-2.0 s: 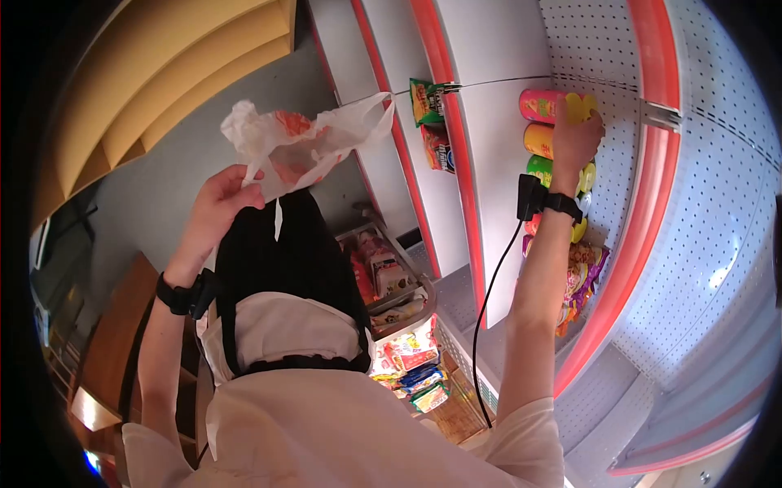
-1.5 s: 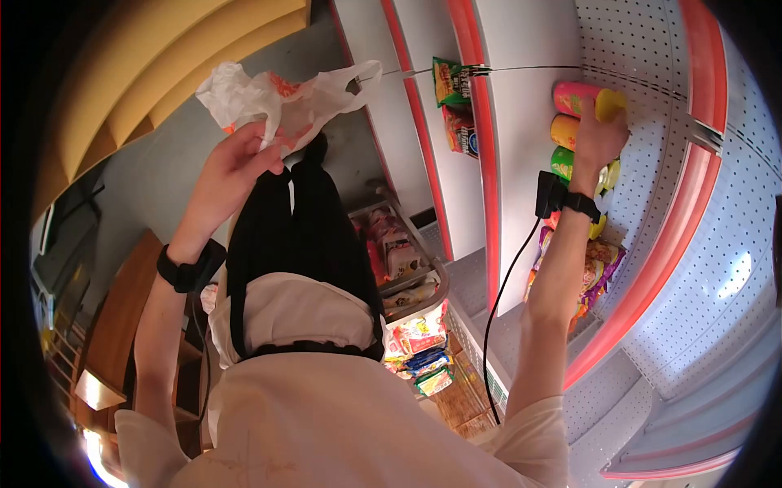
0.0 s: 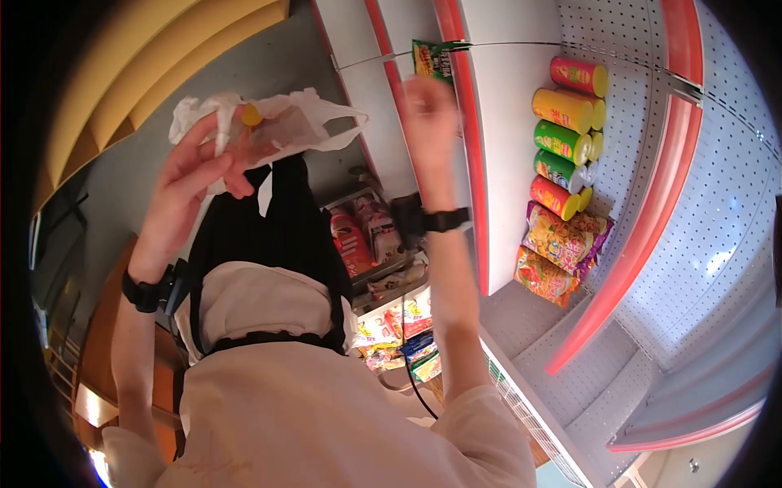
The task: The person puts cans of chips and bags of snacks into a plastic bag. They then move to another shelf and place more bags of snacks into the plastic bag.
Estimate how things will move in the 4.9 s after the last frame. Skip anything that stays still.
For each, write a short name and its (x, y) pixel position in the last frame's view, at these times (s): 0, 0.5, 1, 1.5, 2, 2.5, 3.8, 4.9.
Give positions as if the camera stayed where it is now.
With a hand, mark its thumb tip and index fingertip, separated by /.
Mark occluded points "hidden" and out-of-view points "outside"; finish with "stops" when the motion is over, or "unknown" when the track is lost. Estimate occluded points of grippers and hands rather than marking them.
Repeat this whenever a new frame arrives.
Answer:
white plastic bag with orange print: (271, 128) (300, 103) (297, 106) (255, 115) (290, 132) (262, 148) (237, 160) (314, 159)
pink chip can with yellow lid: (249, 118) (270, 100) (270, 102) hidden hidden hidden hidden hidden
pink chip can with yellow lid: (579, 77) (578, 74) (582, 67) (307, 112) (284, 154) (268, 163) hidden (347, 184)
yellow chip can: (562, 110) (562, 110) (562, 110) (562, 110) (562, 110) (564, 110) (327, 132) hidden
left hand: (226, 156)/(242, 111) (221, 144)/(239, 108) (230, 151)/(246, 109) (265, 160)/(281, 105) (257, 170)/(274, 114) (192, 168)/(217, 125) (260, 162)/(285, 136) (260, 151)/(290, 137)
right hand: (409, 90)/(415, 80) (577, 72)/(607, 89) (571, 56)/(606, 68) (306, 125)/(335, 85) (305, 138)/(311, 121) (574, 104)/(594, 117) (327, 141)/(360, 106) (575, 136)/(592, 147)

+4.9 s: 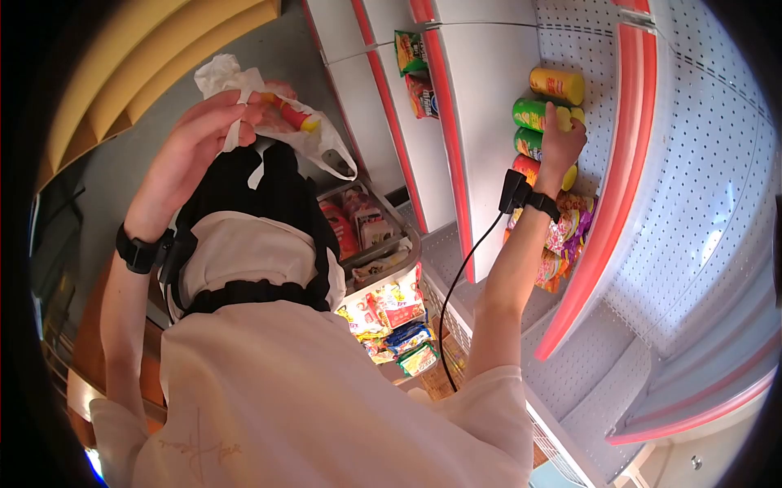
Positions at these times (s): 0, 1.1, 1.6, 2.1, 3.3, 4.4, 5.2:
white plastic bag with orange print: (281, 116) (286, 112) (339, 129) (299, 134) (251, 116) (321, 145) (266, 135)
pink chip can with yellow lid: (297, 117) (303, 111) (355, 127) (316, 131) (264, 106) (343, 139) (290, 123)
yellow chip can: (557, 84) (557, 84) (557, 84) (557, 84) hidden hidden (238, 126)
green chip can with yellow lid: (540, 116) (354, 109) (328, 110) (289, 113) hidden hidden hidden
left hand: (232, 106)/(261, 98) (252, 101)/(279, 94) (312, 124)/(333, 119) (245, 112)/(273, 108) (179, 107)/(213, 99) (241, 114)/(286, 111) (168, 127)/(208, 119)
right hand: (551, 107)/(571, 121) (359, 106)/(387, 82) (273, 113)/(284, 96) (535, 99)/(539, 99) (544, 65)/(574, 80) (269, 122)/(271, 112) (539, 135)/(567, 142)

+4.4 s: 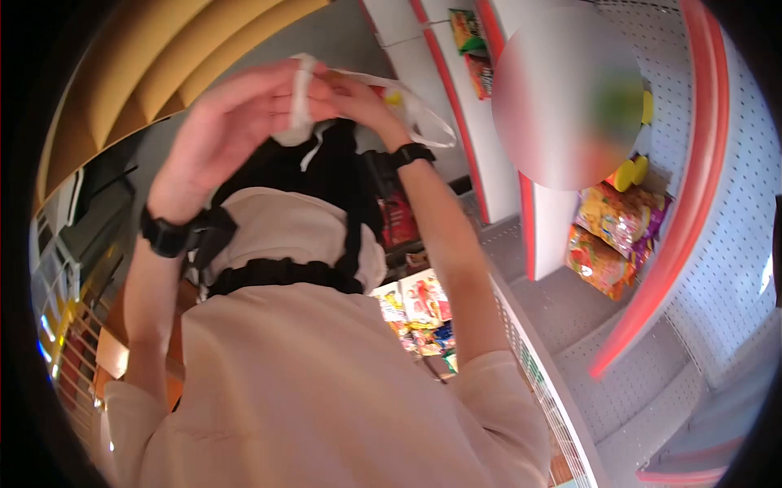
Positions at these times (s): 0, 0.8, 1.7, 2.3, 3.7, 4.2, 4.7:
white plastic bag with orange print: (360, 100) (305, 97) (298, 100) (303, 111) (287, 107) (321, 101) (370, 115)
pink chip can with yellow lid: (385, 94) (331, 85) hidden hidden (320, 94) (357, 103) (404, 116)
yellow chip can: hidden (281, 92) (288, 91) (302, 96) (271, 98) (307, 93) (344, 91)
green chip can with yellow lid: (621, 105) (621, 105) (621, 105) (621, 105) (533, 33) (355, 75) (334, 127)
dark green chip can with silver lid: hidden (601, 127) (326, 98) hidden hidden hidden hidden
left hand: (267, 65)/(321, 67) (200, 90)/(244, 83) (214, 87)/(264, 81) (204, 91)/(260, 86) (176, 96)/(231, 87) (239, 63)/(321, 67) (226, 70)/(310, 69)
right hand: (316, 92)/(321, 84) (608, 119)/(636, 130) (329, 88)/(363, 63) (328, 97)/(342, 81) (540, 30)/(558, 33) (351, 73)/(383, 55) (402, 73)/(416, 54)

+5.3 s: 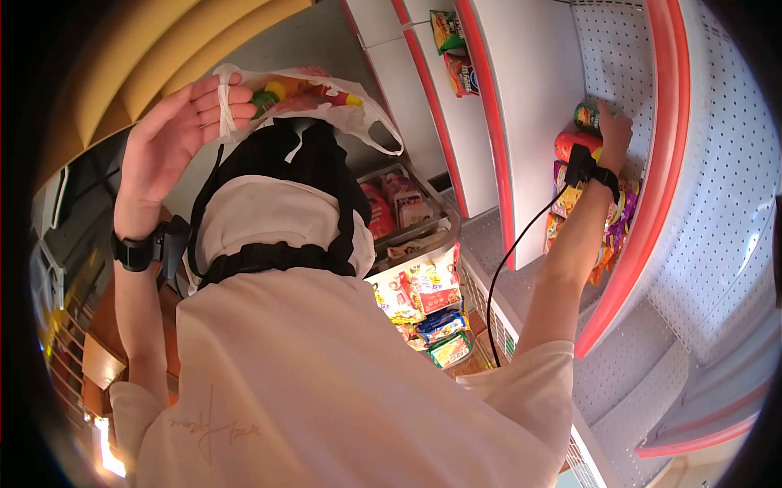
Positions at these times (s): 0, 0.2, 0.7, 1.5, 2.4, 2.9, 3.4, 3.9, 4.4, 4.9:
white plastic bag with orange print: (305, 100) (293, 97) (287, 85) (302, 87) (341, 95) (308, 91) (284, 87) (294, 77) (260, 64) (324, 68)
pink chip can with yellow lid: (338, 98) (328, 91) (325, 74) hidden (384, 87) (344, 84) (326, 77) (331, 68) (350, 69) (372, 71)
yellow chip can: (288, 88) (275, 81) (269, 73) hidden (324, 83) (287, 79) (268, 75) hidden hidden hidden
green chip can with yellow lid: (265, 98) (250, 92) (237, 91) hidden hidden hidden hidden hidden hidden hidden
dark green chip can with silver lid: (594, 120) (592, 118) (595, 119) (345, 68) (303, 99) (258, 95) (224, 91) hidden hidden hidden
red chip can with yellow lid: (572, 146) (572, 146) (572, 146) (572, 146) (572, 146) (576, 151) (575, 154) (473, 75) (294, 60) (280, 48)
left hand: (183, 84)/(241, 77) (168, 89)/(225, 78) (159, 88)/(214, 75) (205, 58)/(266, 57) (197, 64)/(262, 70) (177, 62)/(236, 63) (157, 76)/(213, 67) (175, 61)/(230, 56) (153, 46)/(234, 36) (170, 40)/(241, 39)
right hand: (596, 100)/(618, 119) (599, 103)/(617, 124) (598, 112)/(624, 129) (352, 80)/(388, 42) (479, 82)/(488, 73) (583, 139)/(601, 157) (582, 146)/(601, 162) (488, 88)/(513, 73) (305, 76)/(336, 43) (412, 69)/(428, 59)

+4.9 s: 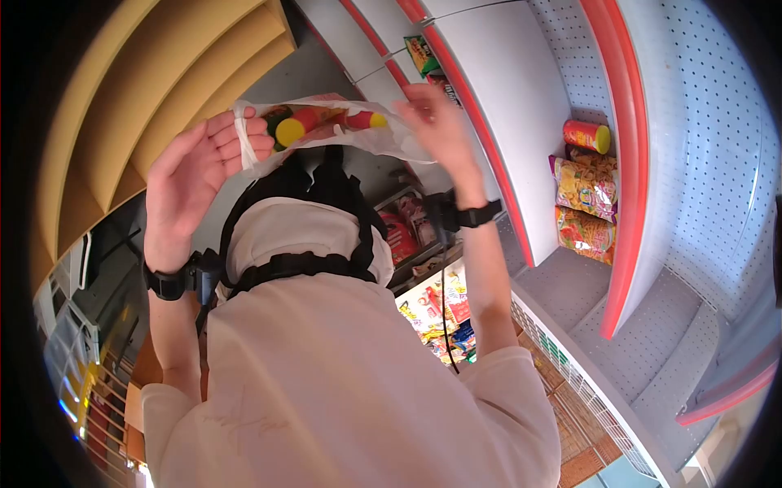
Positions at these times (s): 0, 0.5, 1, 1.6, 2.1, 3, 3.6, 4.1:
white plastic bag with orange print: (328, 126) (314, 131) (298, 129) (306, 127) (309, 127) (303, 141) (280, 138) (253, 155)
pink chip can with yellow lid: (365, 121) (350, 125) (334, 114) (338, 114) (339, 120) (341, 133) (318, 124) (276, 155)
red chip can with yellow lid: (297, 126) (287, 131) (274, 134) (274, 131) (277, 126) (270, 144) (252, 148) (209, 183)
red chip can with yellow lid: (586, 135) (585, 138) (584, 137) (578, 125) (369, 97) hidden hidden hidden
left hand: (197, 119)/(254, 110) (188, 130)/(237, 124) (178, 147)/(223, 134) (189, 129)/(234, 119) (195, 106)/(254, 99) (195, 124)/(241, 120) (160, 160)/(206, 145) (121, 199)/(160, 178)
right hand: (399, 106)/(411, 93) (587, 118)/(604, 123) (581, 121)/(608, 131) (577, 113)/(597, 119) (377, 100)/(402, 66) (430, 132)/(433, 122) (369, 136)/(401, 109) (391, 143)/(385, 148)

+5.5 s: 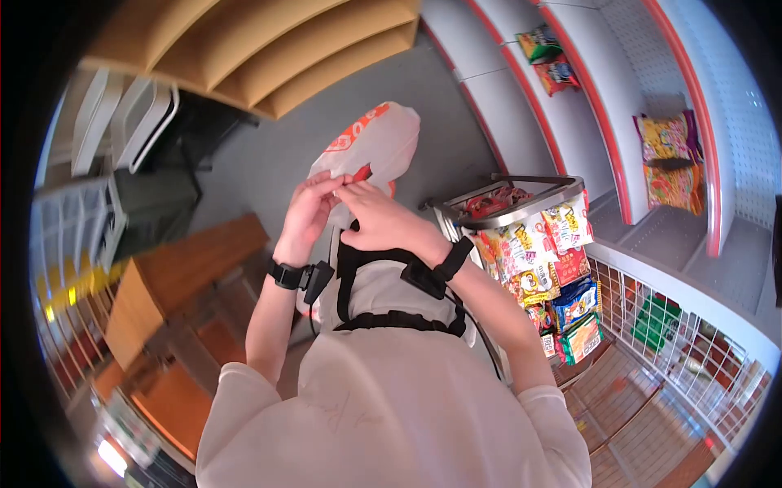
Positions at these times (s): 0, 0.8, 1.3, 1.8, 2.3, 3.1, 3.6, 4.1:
white plastic bag with orange print: (367, 149) (292, 322) (294, 343) (338, 354) (346, 381) (297, 286) (276, 272) (281, 276)
left hand: (336, 178)/(343, 176) (308, 328)/(314, 316) (332, 366)/(329, 356) (330, 386)/(333, 382) (345, 395)/(347, 391) (283, 302)/(287, 303) (259, 283)/(260, 279) (255, 280)/(254, 278)
right hand: (347, 232)/(338, 190) (324, 334)/(314, 280) (328, 346)/(303, 321) (374, 358)/(362, 330) (385, 377)/(366, 358) (395, 297)/(400, 284) (372, 302)/(380, 296) (367, 299)/(374, 295)

